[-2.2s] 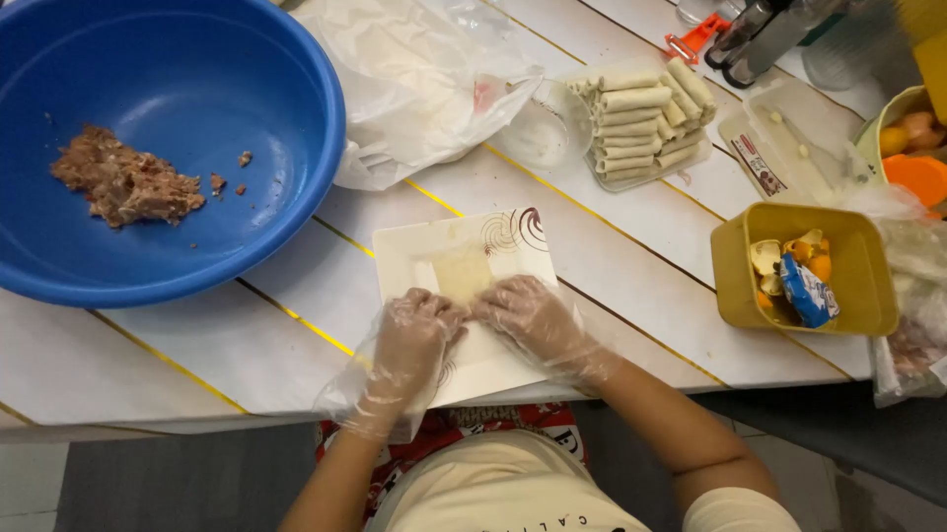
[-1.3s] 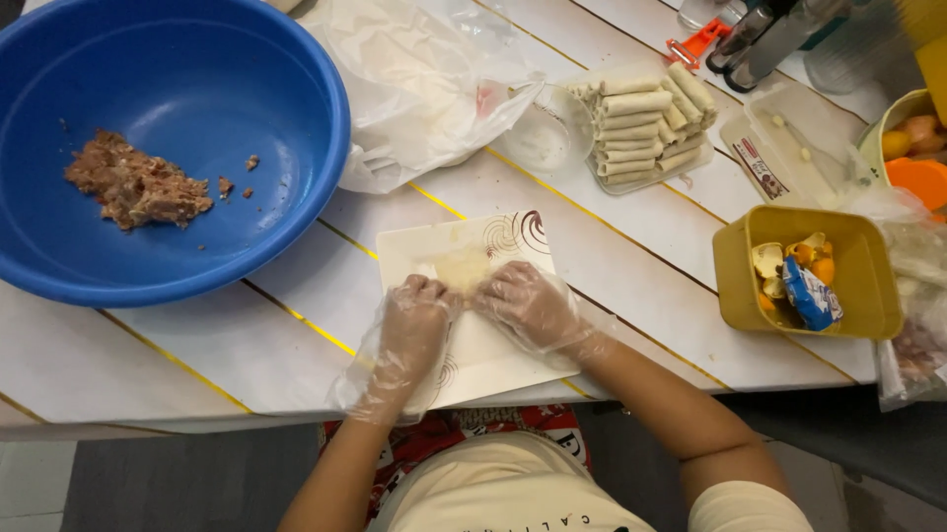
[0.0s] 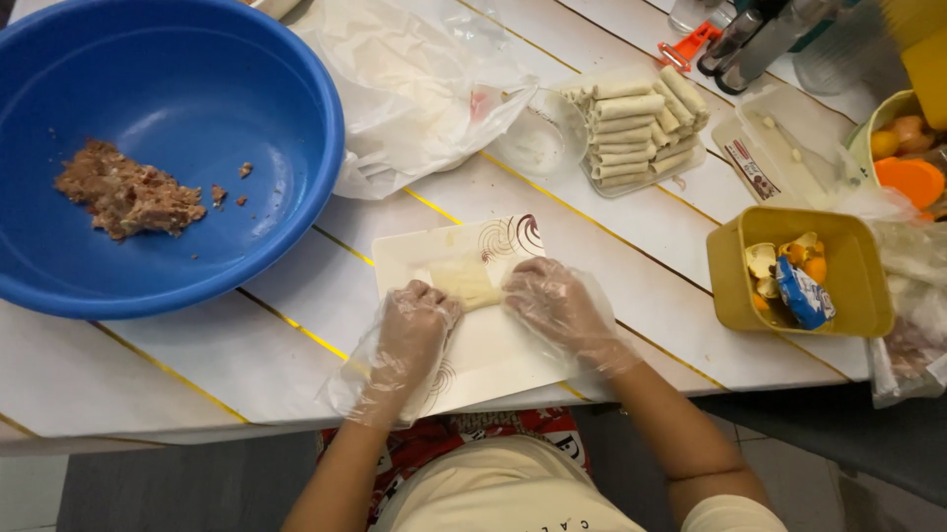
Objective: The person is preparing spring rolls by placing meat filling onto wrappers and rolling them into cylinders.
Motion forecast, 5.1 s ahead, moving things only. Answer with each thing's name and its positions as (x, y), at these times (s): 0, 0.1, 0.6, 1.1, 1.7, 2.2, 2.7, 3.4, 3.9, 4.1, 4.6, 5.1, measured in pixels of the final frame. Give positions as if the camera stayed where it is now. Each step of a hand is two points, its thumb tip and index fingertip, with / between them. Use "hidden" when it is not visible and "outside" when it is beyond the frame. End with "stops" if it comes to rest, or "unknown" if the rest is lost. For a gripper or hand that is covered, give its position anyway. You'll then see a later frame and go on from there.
left hand: (457, 313)/(453, 317) (457, 314)/(453, 317) (455, 315)/(454, 318) (455, 318)/(453, 319) (453, 315)/(452, 316) (455, 303)/(452, 305) (455, 313)/(456, 312) (447, 298)/(445, 298) (449, 312)/(451, 308) (460, 314)/(453, 301) (469, 306)/(456, 277) (478, 321)/(470, 299)
right hand: (505, 310)/(506, 298) (503, 307)/(503, 296) (496, 307)/(500, 295) (496, 306)/(502, 290) (494, 303)/(484, 293) (468, 306)/(461, 296) (467, 304)/(469, 298) (462, 298)/(460, 300) (474, 296)/(461, 293) (466, 300)/(463, 290) (474, 303)/(464, 280) (472, 302)/(465, 278)

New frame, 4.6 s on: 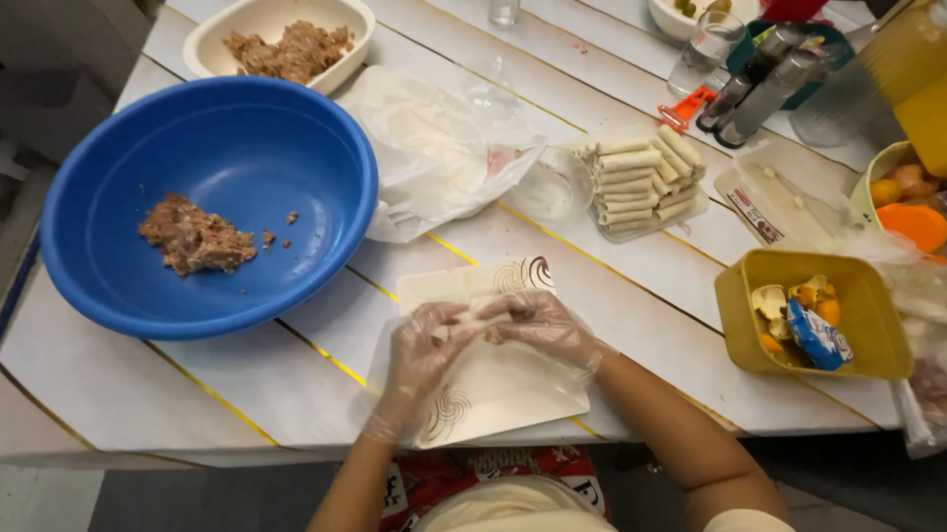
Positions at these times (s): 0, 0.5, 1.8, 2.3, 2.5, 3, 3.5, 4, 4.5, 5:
left hand: (482, 335)/(471, 309) (489, 347)/(482, 327) (457, 342)/(463, 334) (457, 343)/(461, 336) (456, 347)/(465, 339) (457, 345)/(465, 335) (473, 348)/(469, 330) (483, 349)/(474, 332) (473, 347)/(468, 331) (485, 349)/(481, 333)
right hand: (487, 333)/(478, 313) (485, 331)/(480, 310) (497, 340)/(488, 324) (493, 345)/(486, 328) (492, 343)/(485, 328) (492, 347)/(482, 325) (489, 343)/(486, 313) (488, 345)/(484, 318) (491, 343)/(486, 305) (507, 345)/(494, 331)

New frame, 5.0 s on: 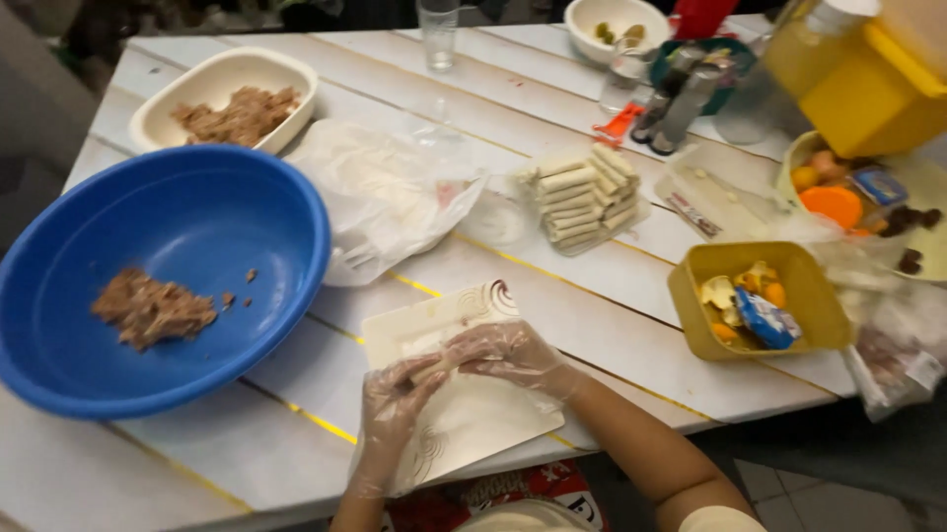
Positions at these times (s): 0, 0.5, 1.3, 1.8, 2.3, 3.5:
spring roll: (444, 364) (614, 160) (563, 164) stops
left hand: (445, 376)/(440, 362) (385, 281)/(388, 271) (384, 282)/(390, 277) (419, 295)/(408, 307) (404, 300)/(402, 296) (398, 298)/(404, 307)
right hand: (465, 369)/(450, 357) (606, 186)/(604, 167) (594, 132)/(587, 120) (432, 170)/(424, 170) (365, 205)/(346, 174) (391, 132)/(370, 147)

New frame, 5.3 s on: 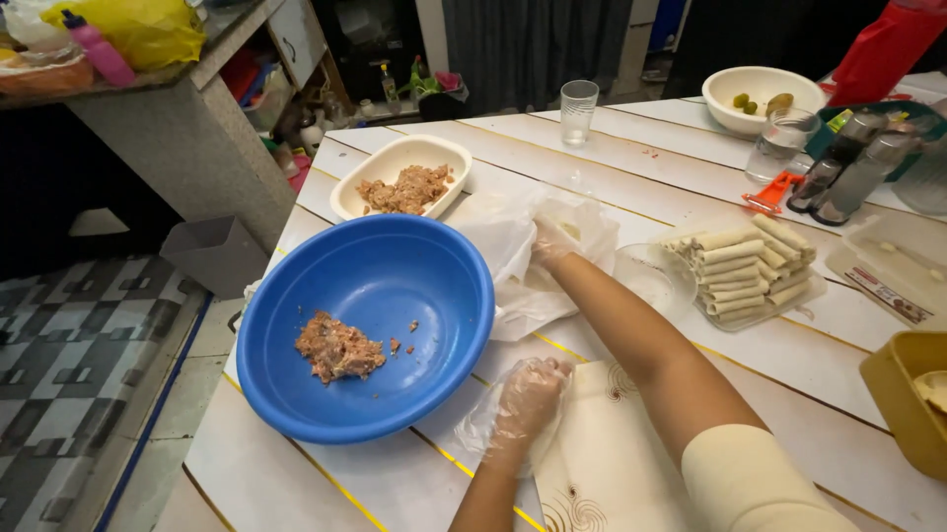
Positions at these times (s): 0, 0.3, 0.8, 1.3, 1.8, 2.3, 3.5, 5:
thin spring roll wrapper: hidden hidden hidden hidden hidden hidden (622, 384) (597, 396)
left hand: (551, 384)/(561, 377) (550, 383)/(561, 374) (547, 377)/(557, 376) (547, 383)/(558, 378) (546, 392)/(554, 391) (550, 383)/(552, 384) (602, 381)/(601, 370) (583, 443)/(570, 449)
right hand: (511, 227)/(505, 221) (509, 228)/(509, 226) (514, 225)/(514, 219) (519, 231)/(517, 217) (516, 230)/(517, 212) (513, 214)/(512, 199) (642, 370)/(637, 371) (695, 405)/(671, 403)

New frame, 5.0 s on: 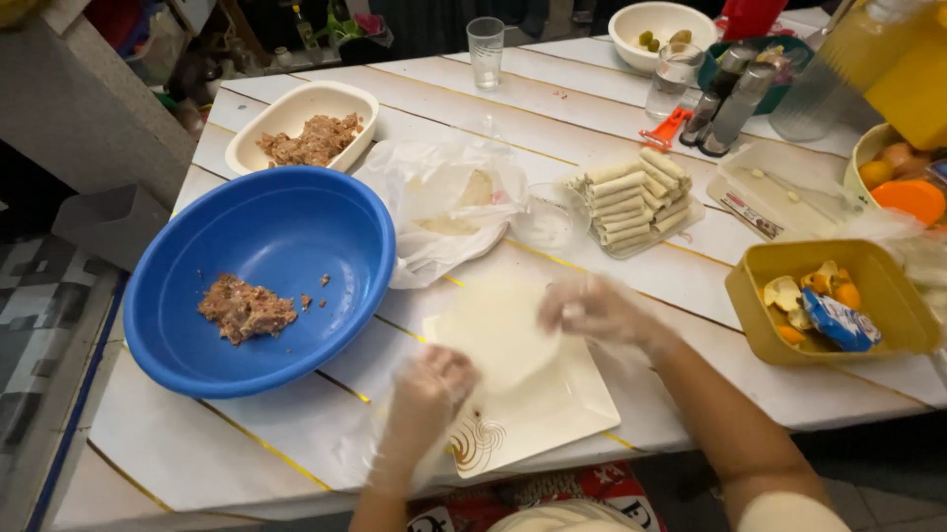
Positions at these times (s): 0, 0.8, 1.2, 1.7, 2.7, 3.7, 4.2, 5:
thin spring roll wrapper: (500, 328) (530, 392) (514, 294) (502, 377) (426, 391) stops
left hand: (474, 367)/(463, 374) (460, 376)/(464, 374) (476, 334)/(468, 320) (431, 355)/(428, 340) (420, 364)/(412, 362) (430, 371)/(425, 350) (421, 366)/(416, 361) (419, 367)/(414, 362)
right hand: (562, 321)/(547, 323) (566, 372)/(550, 352) (568, 342)/(557, 330) (494, 365)/(477, 352) (276, 311)/(273, 311) (295, 325)/(287, 308) (257, 314)/(256, 311) (269, 307)/(271, 308)

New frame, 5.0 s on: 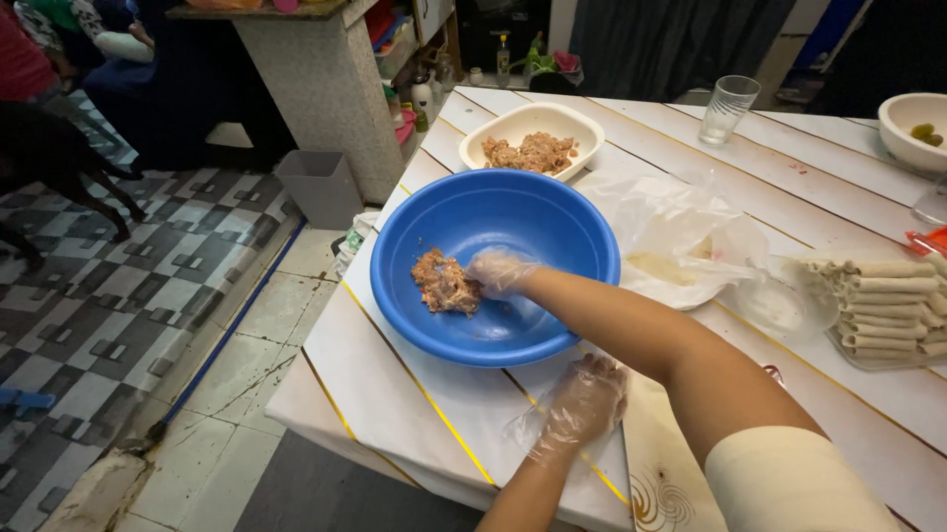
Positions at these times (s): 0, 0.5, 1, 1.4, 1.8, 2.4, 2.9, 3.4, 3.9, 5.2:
right hand: (483, 286)/(485, 288) (507, 307)/(497, 302) (477, 287)/(468, 281) (484, 284)/(482, 287) (490, 282)/(490, 283) (490, 282)/(483, 288) (487, 280)/(483, 283) (478, 281)/(476, 280) (483, 280)/(477, 282) (476, 291)/(475, 287)

